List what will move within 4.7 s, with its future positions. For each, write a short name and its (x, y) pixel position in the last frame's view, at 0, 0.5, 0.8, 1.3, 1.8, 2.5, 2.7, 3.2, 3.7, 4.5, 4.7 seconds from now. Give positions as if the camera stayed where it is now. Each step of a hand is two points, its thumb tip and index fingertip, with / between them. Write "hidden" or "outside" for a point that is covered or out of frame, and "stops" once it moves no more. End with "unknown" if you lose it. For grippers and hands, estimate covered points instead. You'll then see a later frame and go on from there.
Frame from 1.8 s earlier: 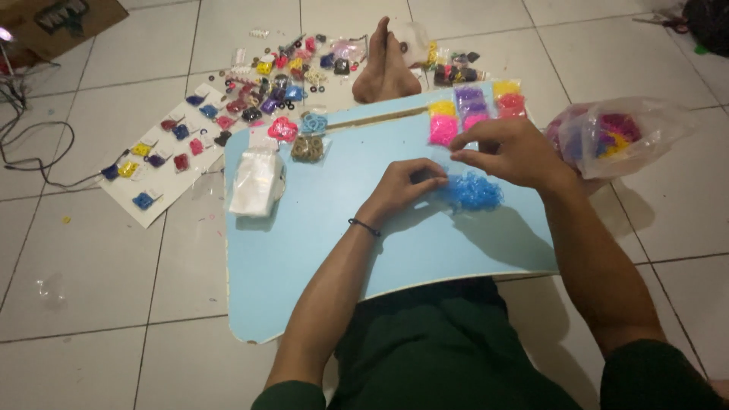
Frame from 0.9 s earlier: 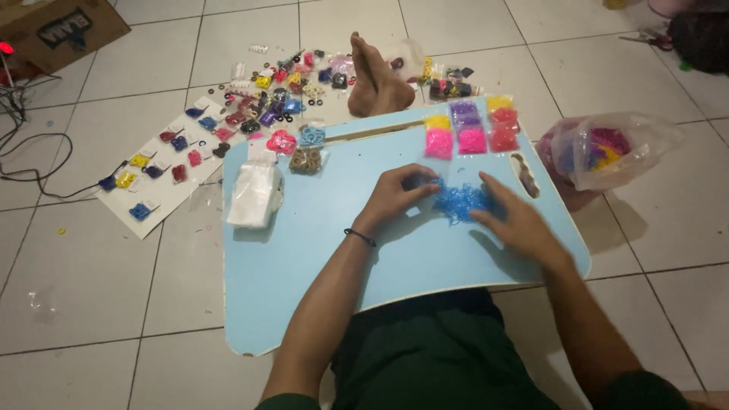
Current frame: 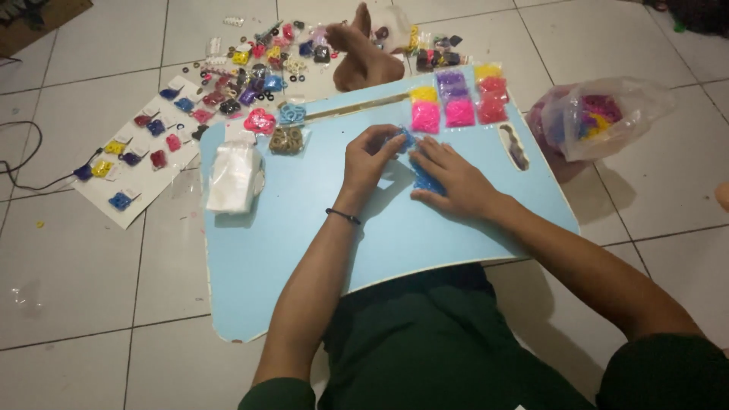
small clear plastic bag of blue rubber bands: (404, 139) (407, 141) (410, 142) (410, 146) (412, 148) stops
left hand: (403, 139)/(398, 129) (408, 142)/(402, 132) (411, 144)/(405, 134) (410, 146)/(405, 136) (409, 150)/(406, 137) (411, 150)/(408, 138) (411, 150)/(408, 139) (412, 150)/(409, 138) (413, 152)/(408, 140) stops
right hand: (411, 197)/(410, 153) (438, 156)/(433, 146) (432, 173)/(425, 151) (414, 183)/(411, 170) (415, 183)/(411, 169) (417, 183)/(413, 165) (417, 181)/(413, 165) (418, 178)/(421, 161) (429, 163)/(430, 160) (438, 157)/(436, 153) (439, 156)/(435, 152)

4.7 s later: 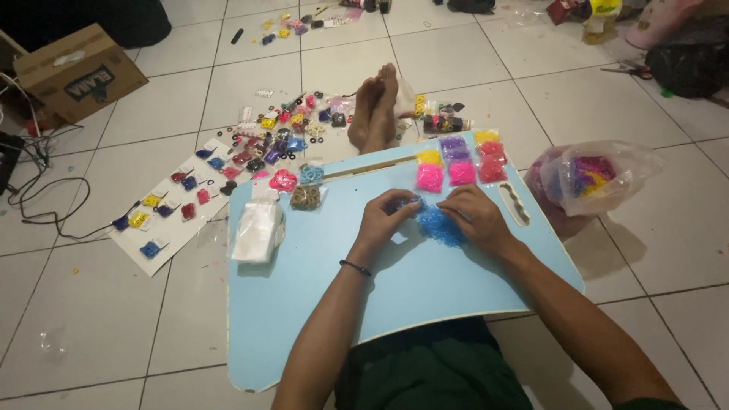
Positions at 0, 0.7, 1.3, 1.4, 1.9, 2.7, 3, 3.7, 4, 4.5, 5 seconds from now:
small clear plastic bag of blue rubber bands: (418, 205) (424, 213) (428, 221) (428, 217) (429, 221) (425, 218) (425, 217) (424, 207) (437, 194) (443, 199) (423, 207)
left hand: (418, 207)/(415, 198) (423, 215)/(422, 204) (427, 226)/(426, 213) (427, 227)/(426, 212) (427, 227)/(426, 213) (426, 228)/(426, 213) (427, 226)/(426, 210) (420, 220)/(421, 199) (334, 183)/(395, 162) (368, 184)/(419, 176) (426, 217)/(421, 197)
right hand: (442, 209)/(438, 205) (452, 193)/(451, 190) (433, 190)/(435, 193) (434, 197)/(437, 201) (434, 199)/(438, 205) (430, 211)/(434, 213) (428, 200)/(436, 201) (423, 208)/(418, 193) (440, 187)/(434, 177) (446, 188)/(442, 178) (425, 202)/(421, 191)

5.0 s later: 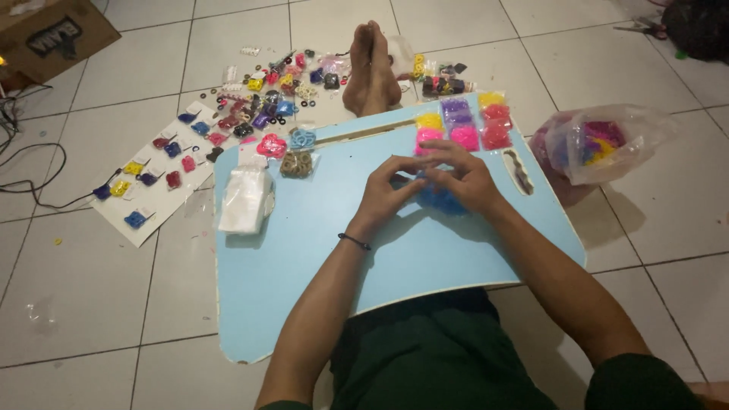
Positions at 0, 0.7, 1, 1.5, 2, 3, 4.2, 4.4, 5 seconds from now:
small clear plastic bag of blue rubber bands: (426, 174) (422, 160) (422, 159) (423, 160) (432, 178) (424, 160) (432, 169) (436, 179) (425, 161)
left hand: (430, 185)/(424, 163) (415, 165)/(411, 157) (415, 165)/(411, 156) (415, 168)/(411, 158) (429, 184)/(424, 170) (415, 167)/(410, 157) (426, 178)/(421, 164) (428, 185)/(425, 171) (419, 170)/(415, 158)
right hand: (429, 169)/(424, 156) (431, 191)/(433, 177) (435, 185)/(436, 180) (449, 169)/(448, 159) (473, 145)/(476, 136) (448, 180)/(444, 177) (469, 147)/(466, 142) (469, 149)/(466, 146) (461, 159)/(459, 153)

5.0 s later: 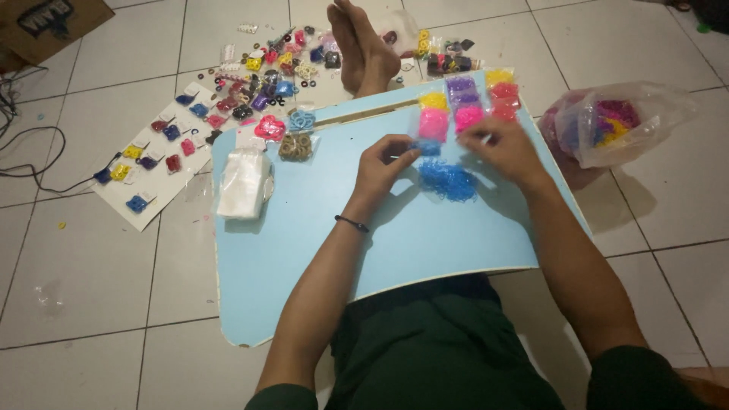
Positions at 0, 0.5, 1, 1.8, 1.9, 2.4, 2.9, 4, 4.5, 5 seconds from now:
right hand: (464, 143)/(462, 137) (445, 166)/(442, 163) (454, 165)/(449, 157) (460, 121)/(457, 109) (451, 123)/(445, 110) (451, 124)/(442, 118) (455, 142)/(451, 135) (460, 155)/(459, 145) (443, 119)/(440, 109) (450, 156)/(448, 146)

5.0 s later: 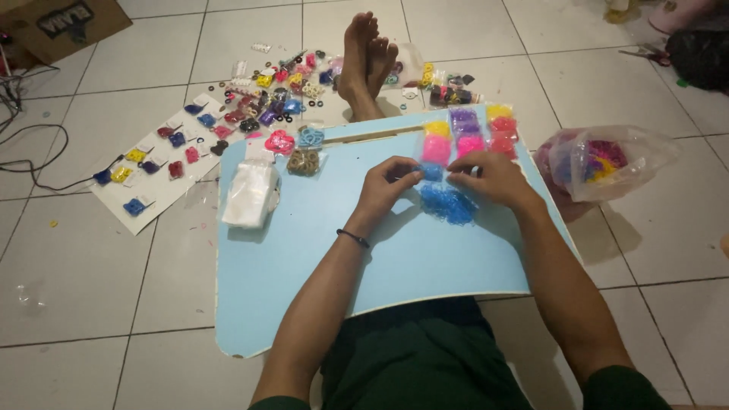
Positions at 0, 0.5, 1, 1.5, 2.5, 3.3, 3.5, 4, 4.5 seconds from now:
right hand: (454, 178)/(452, 169) (434, 190)/(438, 186) (448, 186)/(444, 177) (450, 182)/(445, 176) (454, 179)/(450, 174) (457, 180)/(451, 173) (459, 171)/(458, 164) (447, 136)/(443, 136) (434, 147)/(435, 145)

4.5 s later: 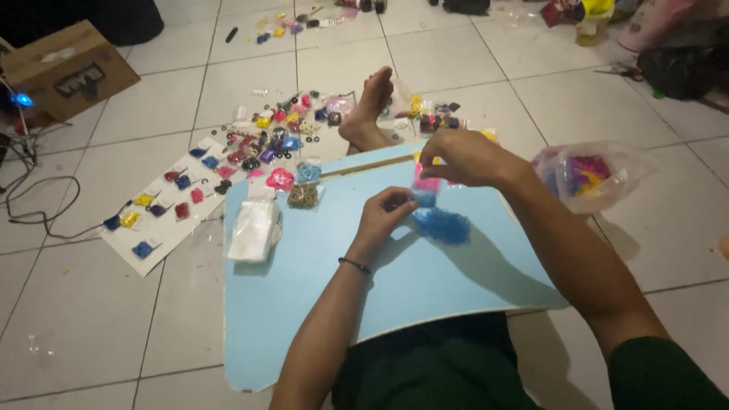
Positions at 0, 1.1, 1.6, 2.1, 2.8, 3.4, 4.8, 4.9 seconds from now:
right hand: (425, 172)/(425, 170) (440, 207)/(448, 201) (450, 205)/(446, 196) (447, 203)/(445, 197) (454, 183)/(453, 174) (429, 171)/(428, 164) (420, 200)/(423, 194) (419, 201)/(424, 193)

